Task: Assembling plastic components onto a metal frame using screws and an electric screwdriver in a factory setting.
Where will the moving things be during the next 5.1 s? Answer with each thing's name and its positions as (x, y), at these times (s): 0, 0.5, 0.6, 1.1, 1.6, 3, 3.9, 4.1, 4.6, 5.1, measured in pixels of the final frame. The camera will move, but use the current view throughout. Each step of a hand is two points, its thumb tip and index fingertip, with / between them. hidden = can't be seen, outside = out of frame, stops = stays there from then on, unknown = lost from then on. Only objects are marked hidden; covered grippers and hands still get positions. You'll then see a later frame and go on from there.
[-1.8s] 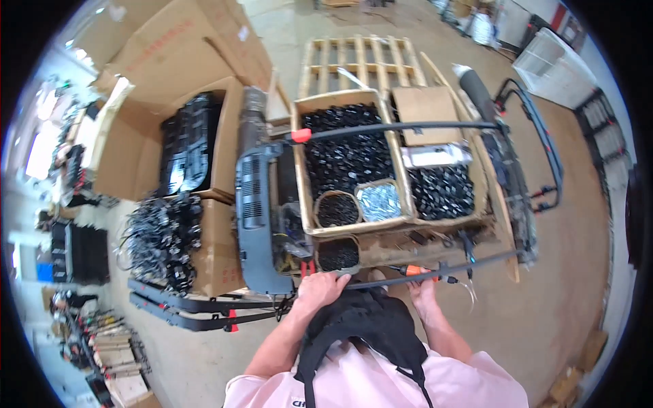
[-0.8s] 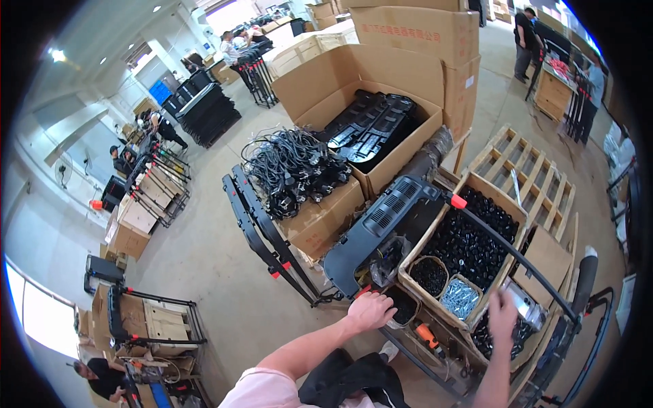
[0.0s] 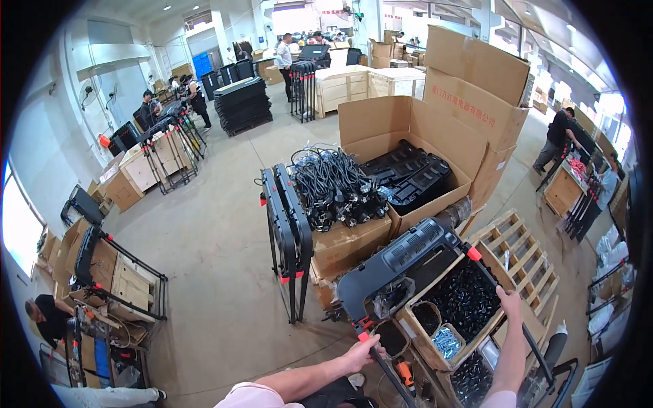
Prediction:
black metal frame with vented plastic console: (400, 261) (337, 167) (311, 126) (247, 182) (252, 241) (270, 227) stops
left hand: (378, 336)/(382, 345) (310, 303)/(322, 304) (277, 277)/(291, 277) (218, 216)/(221, 214) (248, 223)/(247, 218) (289, 315)/(288, 317) (319, 346)/(312, 346) (334, 353)/(328, 351) outside outside
right hand: (503, 290)/(506, 299) (568, 244)/(567, 254) (575, 235)/(565, 243) (299, 318)/(301, 308) (277, 325)/(280, 319) outside outside unknown

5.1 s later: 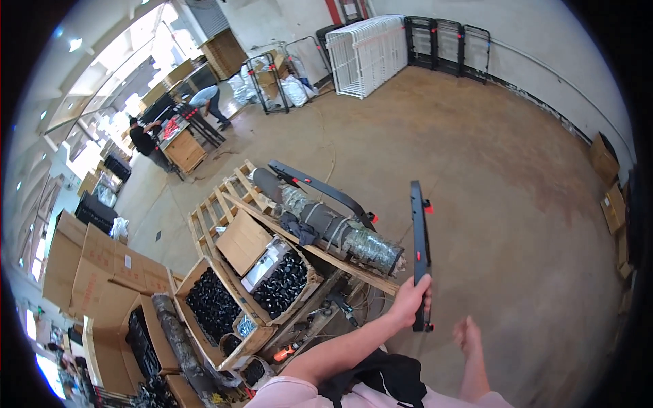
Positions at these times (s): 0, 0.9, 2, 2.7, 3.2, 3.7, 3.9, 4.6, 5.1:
bare black metal frame with red clips: (419, 250) (271, 267) (225, 335) (264, 305) (270, 296) stops
black pneumatic drill with air hose: (342, 305) (342, 305) (342, 305) (341, 307) (354, 299) (361, 250) stops
left hand: (427, 276)/(427, 285) (247, 365)/(251, 364) (209, 400)/(206, 399) (202, 374)/(200, 371) (279, 319)/(283, 314) (345, 229)/(357, 227) (358, 224)/(366, 227) (360, 233)/(366, 232) (363, 234)/(369, 234)
right hand: (465, 315)/(453, 323) (408, 287)/(394, 292) (337, 297)/(338, 297) (341, 307)/(348, 292) (360, 312)/(367, 304) (366, 267)/(375, 268) (363, 258)/(373, 267) (364, 261)/(375, 269) (367, 264)/(375, 266)

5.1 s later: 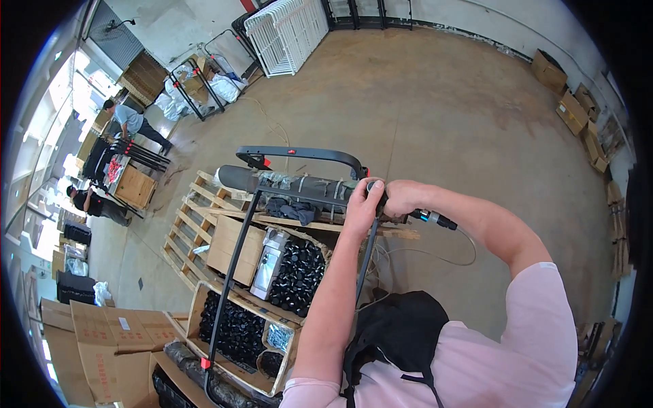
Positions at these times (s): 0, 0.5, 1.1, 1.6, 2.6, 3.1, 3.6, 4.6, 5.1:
black pneumatic drill with air hose: (380, 199) (377, 195) (244, 171) (237, 172) (242, 174) (225, 179) (257, 342) (247, 373) (245, 369)
left hand: (378, 183)/(383, 182) (374, 174)/(379, 176) (233, 160)/(241, 162) (227, 162)/(234, 163) (230, 164)/(233, 168) (237, 234)/(248, 233) (245, 341)/(262, 337) (237, 372)/(250, 374) (235, 369)/(243, 372)
right hand: (391, 214)/(397, 214) (386, 211)/(390, 211) (249, 178)/(256, 176) (243, 178)/(250, 177) (252, 185)/(257, 185) (233, 190)/(236, 188) (274, 349)/(254, 338) (260, 380)/(240, 369) (260, 377)/(236, 363)

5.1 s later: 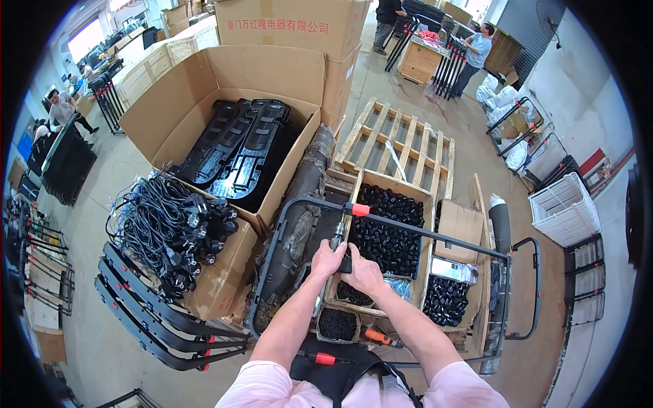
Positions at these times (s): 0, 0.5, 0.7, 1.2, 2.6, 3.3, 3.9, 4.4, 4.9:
black pneumatic drill with air hose: (341, 252) (341, 247) (341, 247) (339, 248) (351, 255) (352, 253) (351, 252) stops
left hand: (345, 243)/(329, 245) (346, 240)/(326, 239) (345, 241)/(325, 239) (345, 246)/(323, 242) (354, 253)/(339, 253) (355, 252)/(339, 252) (355, 254)/(339, 252) (357, 250)/(340, 246) (358, 246)/(342, 242)
right hand: (341, 276)/(354, 245) (343, 273)/(348, 250) (343, 273)/(346, 256) (340, 278)/(344, 258) (349, 281)/(361, 258) (353, 282)/(363, 256) (353, 281)/(362, 252) (354, 280)/(366, 248) (354, 274)/(367, 244)

